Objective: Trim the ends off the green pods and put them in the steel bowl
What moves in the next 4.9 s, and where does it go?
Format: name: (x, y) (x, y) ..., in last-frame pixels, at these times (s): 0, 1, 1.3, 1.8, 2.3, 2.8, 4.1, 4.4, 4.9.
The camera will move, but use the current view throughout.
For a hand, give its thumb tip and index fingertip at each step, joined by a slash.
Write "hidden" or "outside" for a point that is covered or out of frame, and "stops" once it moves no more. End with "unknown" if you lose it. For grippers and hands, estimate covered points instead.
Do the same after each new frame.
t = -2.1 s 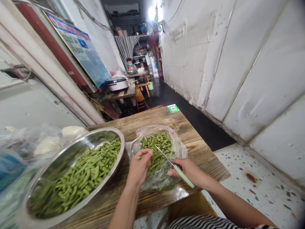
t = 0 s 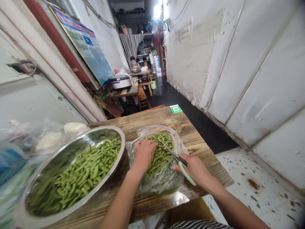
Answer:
scissors with pale green handles: (177, 160) (175, 161) (172, 166) (174, 168) (174, 168) (172, 170) (179, 163) (175, 167) (175, 168)
green bean pod: hidden (149, 150) (150, 154) (152, 158) (147, 153) (149, 156) hidden hidden hidden
left hand: (154, 147)/(159, 146) (157, 150)/(156, 148) (157, 153)/(156, 152) (158, 157)/(157, 157) (149, 151)/(146, 157) (152, 153)/(148, 159) (157, 146)/(156, 143) (159, 153)/(158, 151) (156, 155)/(155, 155)
right hand: (174, 165)/(178, 163) (170, 174)/(174, 164) (167, 174)/(173, 171) (171, 175)/(176, 173) (167, 178)/(171, 174) (166, 183)/(170, 179) (173, 171)/(175, 166) (169, 177)/(172, 169) (169, 178)/(176, 176)

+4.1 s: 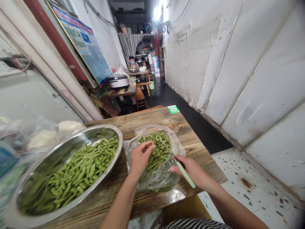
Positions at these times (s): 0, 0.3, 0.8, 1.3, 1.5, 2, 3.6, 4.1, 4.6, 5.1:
scissors with pale green handles: (176, 162) (172, 165) (172, 167) (169, 167) (169, 167) (174, 161) (173, 136) stops
left hand: (155, 145)/(154, 142) (157, 152)/(156, 149) (154, 154)/(153, 154) (148, 151)/(144, 154) (149, 152)/(145, 156) (118, 149)/(108, 141) unknown
right hand: (170, 169)/(172, 165) (166, 175)/(169, 167) (167, 176)/(173, 174) (162, 179)/(167, 175) (162, 177)/(167, 176) (168, 169)/(169, 165) (170, 135)/(171, 132) stops

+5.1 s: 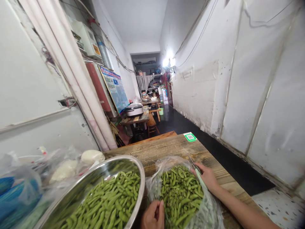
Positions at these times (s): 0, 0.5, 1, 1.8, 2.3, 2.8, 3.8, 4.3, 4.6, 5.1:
scissors with pale green handles: (196, 169) (196, 169) (196, 168) (195, 168) (201, 164) (195, 164) (178, 166) (196, 164) (210, 182) (195, 212)
left hand: (162, 203)/(163, 211) (162, 203)/(162, 212) (162, 203)/(163, 211) (162, 203)/(163, 211) (164, 200)/(166, 210) (165, 201)/(168, 208) (158, 202)/(158, 189) (174, 203)/(175, 195) (177, 199)/(176, 195) (179, 210)/(180, 207)
right hand: (192, 169)/(192, 165) (193, 169)/(192, 165) (192, 169)/(192, 164) (193, 169)/(192, 164) (198, 165)/(199, 160) unknown

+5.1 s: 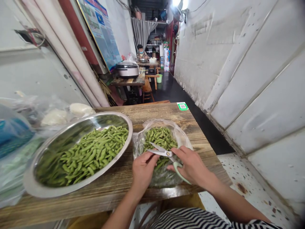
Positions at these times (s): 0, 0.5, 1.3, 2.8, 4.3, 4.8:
green bean pod: (150, 159) (152, 160) (153, 154) hidden hidden hidden
left hand: (158, 155)/(160, 153) (160, 157)/(162, 157) (155, 153)/(153, 154) (160, 150)/(163, 152) (155, 148)/(153, 150) (154, 150)/(154, 151)
right hand: (169, 166)/(171, 151) (169, 174)/(173, 157) (170, 172)/(173, 155) (171, 170)/(174, 152) (166, 172)/(170, 154) (167, 171)/(173, 164)

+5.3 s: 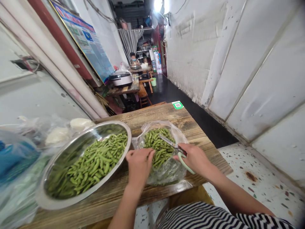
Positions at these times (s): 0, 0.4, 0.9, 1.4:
scissors with pale green handles: (177, 149) (176, 153) (174, 158) (173, 153)
left hand: (151, 152)/(151, 150) (158, 152)/(159, 151) (158, 156)/(158, 156) (154, 150)/(154, 149)
right hand: (175, 155)/(178, 150) (173, 165)/(176, 152) (171, 172)/(175, 159) (170, 168)/(173, 153)

